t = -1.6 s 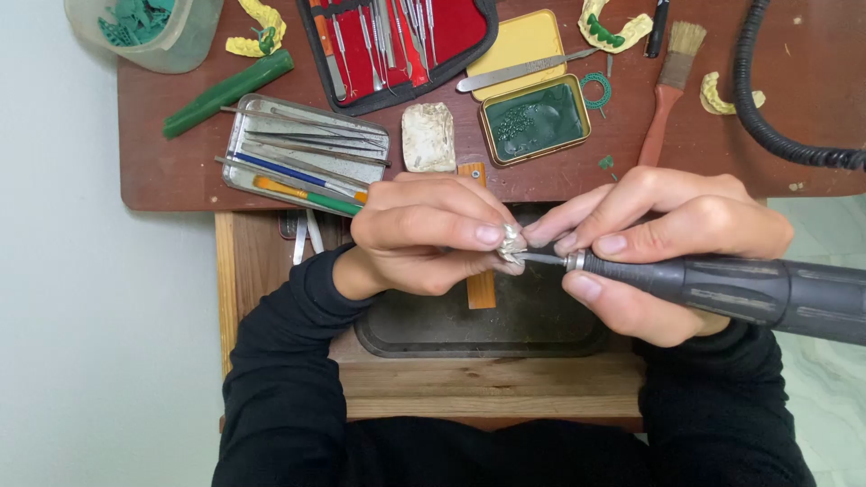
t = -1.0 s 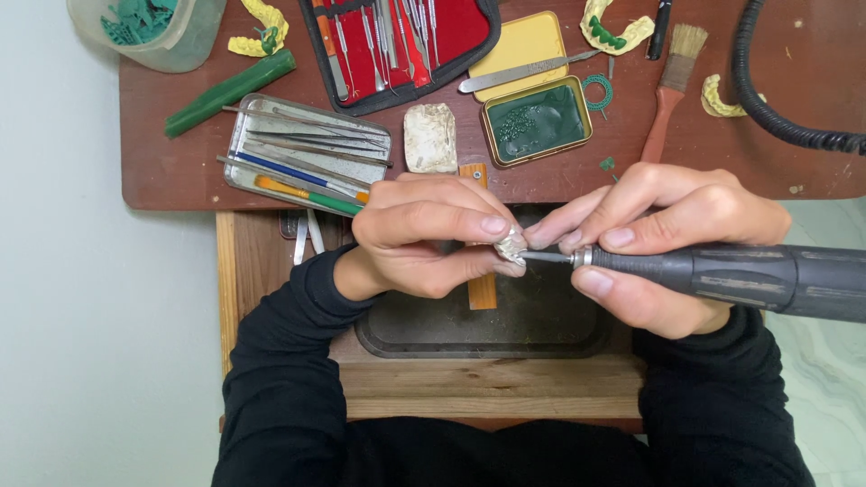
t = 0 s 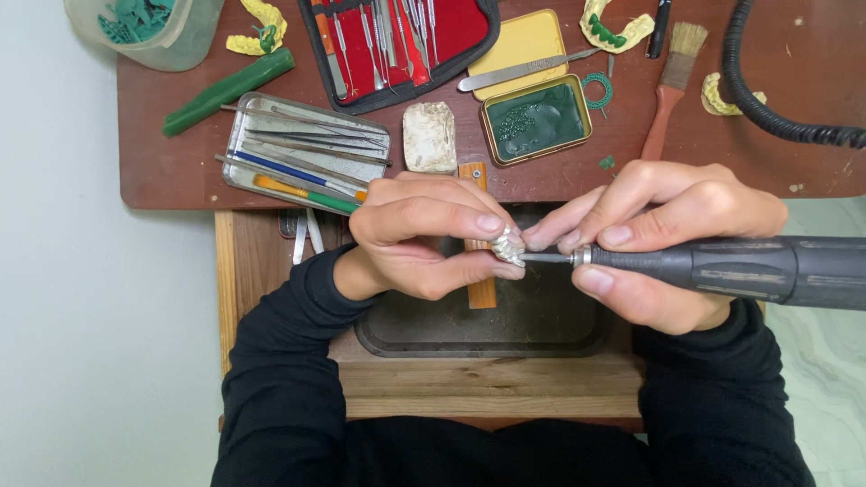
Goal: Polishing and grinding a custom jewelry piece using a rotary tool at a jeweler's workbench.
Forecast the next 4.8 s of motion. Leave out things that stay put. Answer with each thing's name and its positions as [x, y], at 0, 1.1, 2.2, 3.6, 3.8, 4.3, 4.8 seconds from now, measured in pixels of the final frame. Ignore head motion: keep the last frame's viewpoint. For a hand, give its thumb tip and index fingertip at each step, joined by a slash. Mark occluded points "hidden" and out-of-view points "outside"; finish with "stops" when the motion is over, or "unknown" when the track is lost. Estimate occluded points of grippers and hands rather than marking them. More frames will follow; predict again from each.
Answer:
dark gray rotary tool: [717, 265] [717, 269] [718, 273] [722, 266] [734, 249] [719, 280] [715, 288]
left hand: [513, 266]/[496, 227] [515, 271]/[492, 234] [517, 280]/[485, 239] [510, 282]/[482, 235] [510, 276]/[482, 228] [499, 253]/[511, 210] [511, 267]/[496, 244]
right hand: [589, 278]/[631, 246] [592, 279]/[630, 251] [588, 283]/[629, 252] [590, 284]/[628, 251] [640, 274]/[676, 228] [600, 305]/[634, 266] [595, 307]/[625, 271]

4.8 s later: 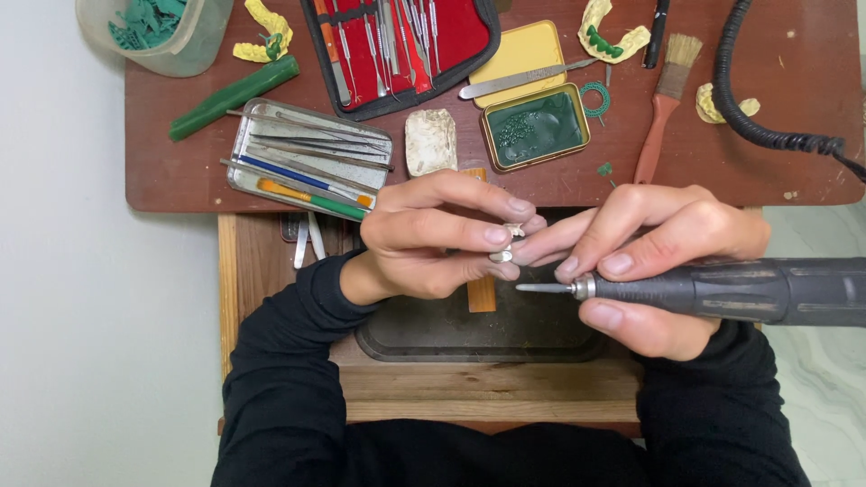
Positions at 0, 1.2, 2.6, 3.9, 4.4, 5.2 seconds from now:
silver teeth grill: [509, 242] [516, 245] [522, 252] stops
dark gray rotary tool: [714, 289] [711, 287] [717, 269] stops
right hand: [596, 308]/[626, 273] [581, 293]/[620, 259] [588, 286]/[628, 246] [581, 282]/[621, 244] [577, 283]/[614, 249] [576, 280]/[612, 246]

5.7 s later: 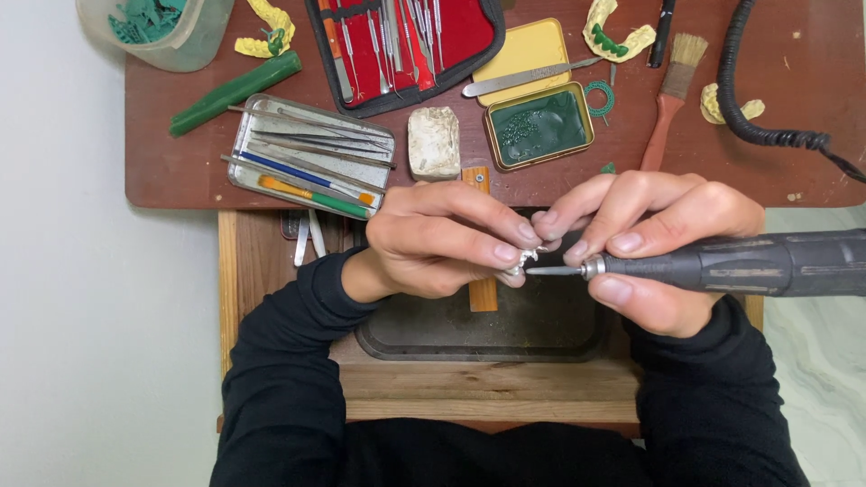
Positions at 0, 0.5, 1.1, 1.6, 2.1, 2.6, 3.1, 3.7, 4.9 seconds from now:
silver teeth grill: [524, 258] [523, 260] [522, 260] [515, 237] stops
dark gray rotary tool: [720, 265] [713, 276] [714, 278] [714, 300] [712, 294] [711, 294] [709, 295] [709, 295] [714, 284]
right hand: [596, 287]/[639, 248] [583, 294]/[624, 261] [586, 297]/[625, 265] [594, 305]/[634, 271] [589, 288]/[633, 258] [583, 288]/[628, 262] [581, 283]/[627, 257] [582, 285]/[628, 259] [593, 279]/[634, 252]

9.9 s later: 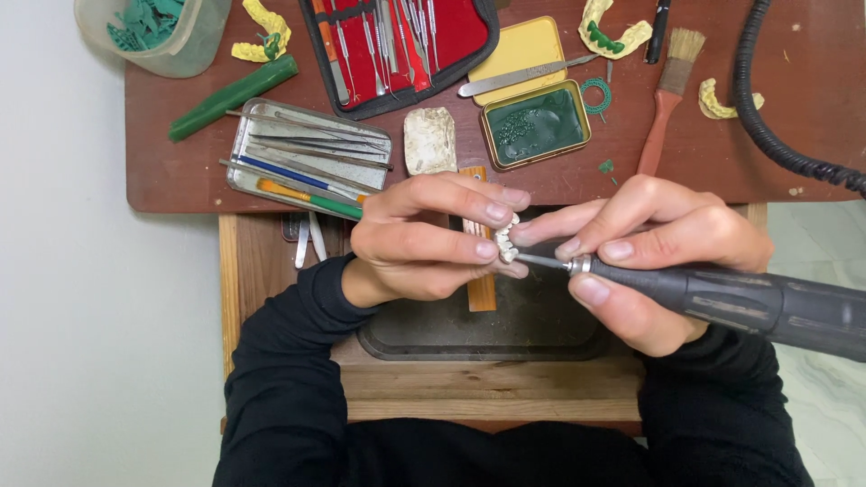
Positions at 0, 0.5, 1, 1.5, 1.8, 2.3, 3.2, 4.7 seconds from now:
dark gray rotary tool: [713, 296] [702, 317] [702, 312] [706, 307] [704, 308] [704, 308] [706, 304] [708, 300]
left hand: [514, 269]/[490, 254] [502, 256]/[493, 262] [507, 262]/[492, 265] stops
right hand: [586, 285]/[630, 260] [572, 292]/[621, 279] [570, 297]/[614, 278] [574, 291]/[621, 272] [573, 291]/[615, 274] [571, 292]/[613, 275] [577, 289]/[620, 273] [582, 286]/[626, 269]

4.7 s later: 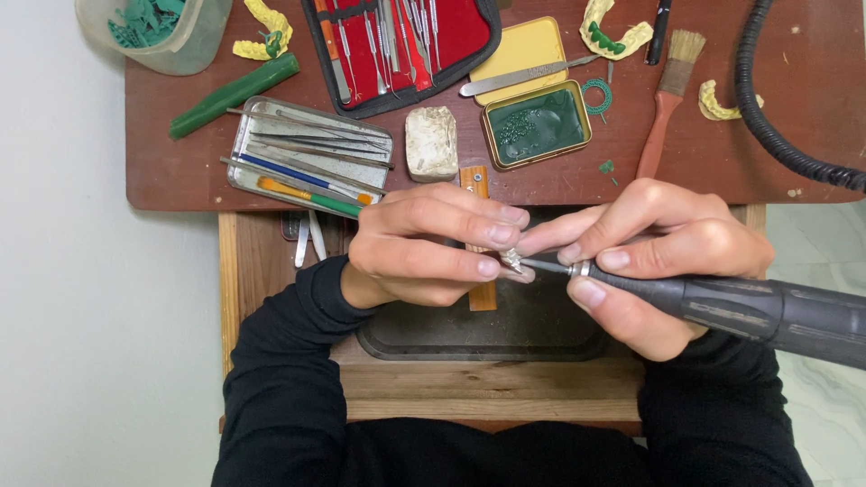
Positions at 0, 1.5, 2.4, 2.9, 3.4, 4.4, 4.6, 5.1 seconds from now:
dark gray rotary tool: [712, 302] [713, 311] [726, 283] [723, 282] [721, 284] [727, 281] [726, 292] [723, 290]
left hand: [510, 261]/[492, 270] [512, 268]/[488, 273] [516, 276]/[493, 271] [518, 282]/[494, 265] [516, 276]/[498, 261] [519, 280]/[499, 268] stops
right hand: [584, 286]/[629, 269] [580, 293]/[623, 281] [611, 293]/[640, 262] [604, 289]/[648, 253] [600, 288]/[645, 251] [602, 288]/[649, 256] [604, 301]/[649, 267] [590, 299]/[632, 269]

